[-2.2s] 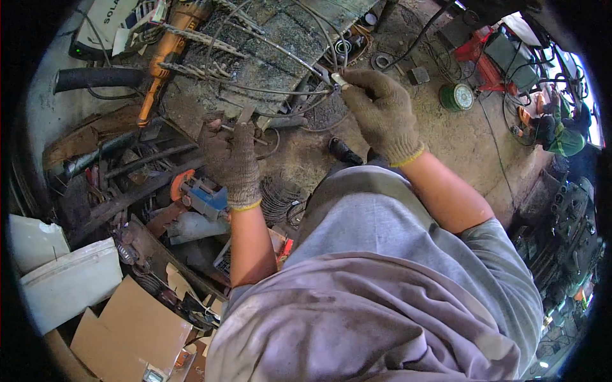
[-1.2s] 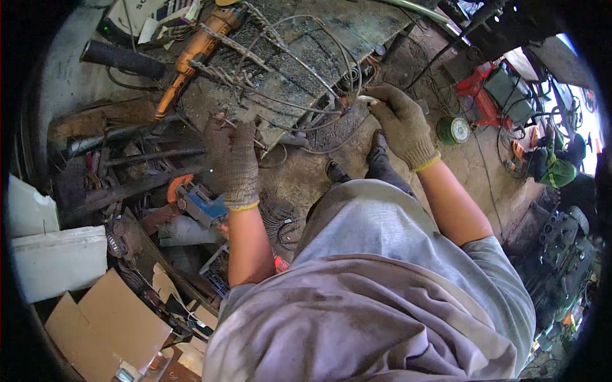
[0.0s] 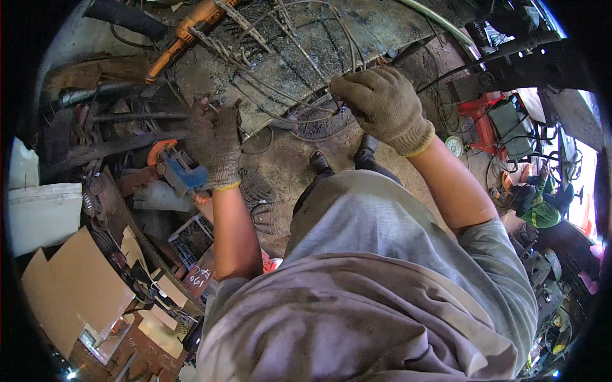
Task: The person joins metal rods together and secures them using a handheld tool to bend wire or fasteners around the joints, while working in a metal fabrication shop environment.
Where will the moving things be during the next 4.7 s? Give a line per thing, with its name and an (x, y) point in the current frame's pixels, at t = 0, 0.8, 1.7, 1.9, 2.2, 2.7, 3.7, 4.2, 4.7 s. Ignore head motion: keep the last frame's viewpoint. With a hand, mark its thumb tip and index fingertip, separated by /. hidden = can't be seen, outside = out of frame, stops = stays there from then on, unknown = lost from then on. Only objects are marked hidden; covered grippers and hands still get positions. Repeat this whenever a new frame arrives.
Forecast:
left hand: (230, 108)/(210, 102) (227, 108)/(207, 99) (228, 109)/(210, 100) (215, 109)/(204, 100) (229, 109)/(211, 98) (230, 109)/(210, 100) (227, 112)/(208, 100) (220, 111)/(208, 100) (218, 113)/(207, 101)
right hand: (351, 107)/(334, 83) (352, 99)/(337, 80) (353, 83)/(336, 67) (349, 78)/(336, 61) (338, 80)/(321, 59) (342, 66)/(322, 47) (329, 48)/(313, 34) (320, 36)/(308, 24) (327, 29)/(311, 18)

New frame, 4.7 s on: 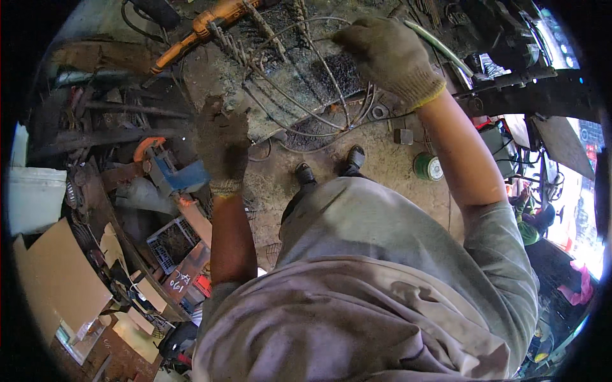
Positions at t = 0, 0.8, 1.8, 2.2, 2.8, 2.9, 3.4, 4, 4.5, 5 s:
small white chalk piece: hidden hidden (367, 35) (400, 69) (390, 64) (408, 69) hidden hidden (310, 89) hidden
flat metal gauge with cross rod: (240, 110) (239, 111) (239, 111) (232, 96) (238, 82) (244, 77) (262, 77) (263, 80) (257, 83) (263, 85)
left hand: (225, 115)/(213, 101) (242, 115)/(220, 101) (239, 115)/(222, 104) (231, 99)/(210, 87) (237, 83)/(227, 74) (240, 81)/(231, 73) (260, 85)/(253, 81) (263, 81)/(253, 82) (257, 87)/(251, 85) (258, 90)/(259, 88)
right hand: (349, 48)/(335, 35) (339, 37)/(323, 28) (378, 39)/(374, 31) (408, 74)/(404, 65) (399, 69)/(396, 59) (408, 70)/(408, 60) (286, 90)/(295, 79) (260, 84)/(273, 77) (305, 91)/(314, 81) (302, 110)/(310, 96)

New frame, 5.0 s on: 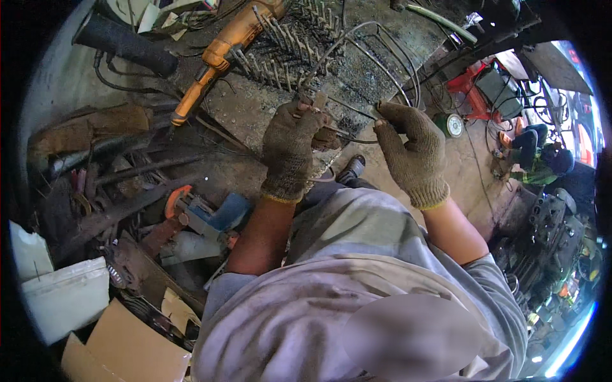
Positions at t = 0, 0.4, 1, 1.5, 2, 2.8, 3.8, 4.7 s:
flat metal gauge with cross rod: (318, 105) (335, 105) (332, 106) (334, 108) (344, 118) (342, 114) (353, 121) (356, 126)
left hand: (316, 112)/(313, 108) (330, 111)/(333, 116) (331, 110)/(332, 115) (329, 111)/(328, 116) (342, 122)/(344, 132) (334, 118)/(338, 122) (351, 125)/(351, 130) (351, 130)/(350, 133)
right hand: (380, 123)/(381, 108) (374, 129)/(378, 114) (351, 121)/(357, 106) (334, 117)/(341, 104) (369, 132)/(376, 120) (349, 124)/(356, 112) (370, 133)/(376, 122) (379, 142)/(385, 130)

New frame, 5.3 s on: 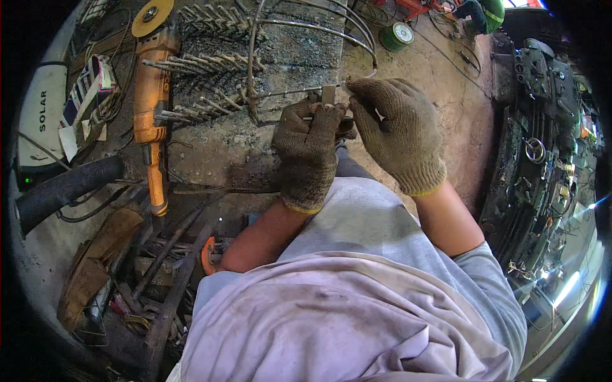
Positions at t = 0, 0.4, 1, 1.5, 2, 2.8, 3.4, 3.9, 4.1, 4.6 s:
small white chalk piece: hidden hidden (375, 87) (359, 83) (363, 83) (371, 84) (374, 81) (376, 79) (368, 81) (360, 79)
flat metal gauge with cross rod: (328, 97) (327, 97) (339, 98) (330, 95) (330, 96) (339, 94) (338, 93) (351, 94) (349, 92) (353, 89)
left hand: (332, 105)/(329, 109) (330, 110)/(319, 110) (339, 108)/(332, 107) (339, 104)/(325, 105) (346, 112)/(329, 105) (351, 103)/(335, 103) (351, 99)/(333, 104) (363, 106)/(364, 108) (357, 100)/(358, 102) (383, 112)/(358, 98)
right hand: (357, 103)/(355, 85) (344, 108)/(344, 91) (386, 94)/(382, 82) (369, 96)/(362, 85) (356, 102)/(351, 88) (381, 98)/(374, 87) (366, 96)/(361, 87) (385, 93)/(380, 83) (379, 96)/(375, 84) (370, 102)/(366, 86)

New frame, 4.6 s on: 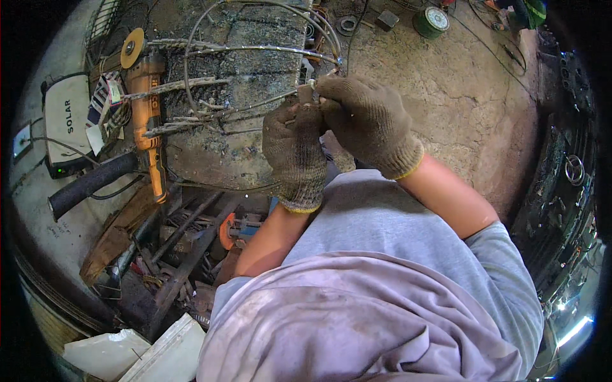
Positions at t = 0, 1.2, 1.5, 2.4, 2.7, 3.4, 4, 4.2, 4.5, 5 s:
small white chalk piece: (313, 84) (324, 80) (321, 80) (368, 127) (375, 130) (386, 70) (390, 43) (379, 15) (365, 7) outside
flat metal gauge with cross rod: (305, 96) (312, 93) (312, 93) (365, 137) (332, 143) (263, 158) (178, 122) (182, 47) (209, 29) (209, 28)
left hand: (339, 120)/(315, 105) (321, 97)/(322, 98) (319, 98)/(326, 100) (356, 133)/(350, 118) (372, 144)/(367, 127) (289, 168)/(270, 148) (177, 119)/(150, 120) (181, 47)/(160, 49) (200, 30)/(186, 32) (204, 27)/(200, 37)
right hand: (326, 109)/(319, 92) (337, 105)/(334, 88) (335, 105)/(330, 86) (379, 130)/(368, 118) (377, 138)/(367, 126) (429, 115)/(430, 112) (394, 44)/(392, 41) (384, 18)/(378, 16) outside outside

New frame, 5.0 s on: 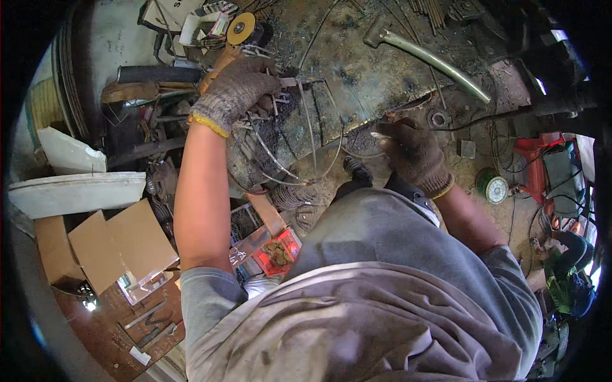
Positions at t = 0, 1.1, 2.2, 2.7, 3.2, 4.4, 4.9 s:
small white chalk piece: (379, 136) (306, 91) (330, 93) (310, 98) (324, 97) (327, 105) (324, 119)
flat metal gauge with cross rod: (284, 83) (289, 86) (292, 96) (294, 97) (294, 97) (296, 107) (299, 118)
left hand: (279, 84)/(277, 81) (284, 87)/(282, 83) (286, 100)/(280, 84) (288, 97)/(283, 81) (287, 98)/(283, 79) (288, 113)/(284, 82) (293, 118)/(285, 81)
right hand: (384, 143)/(381, 128) (318, 92)/(301, 84) (342, 95)/(338, 85) (321, 99)/(309, 91) (336, 101)/(325, 93) (341, 110)/(326, 102) (340, 123)/(325, 110)

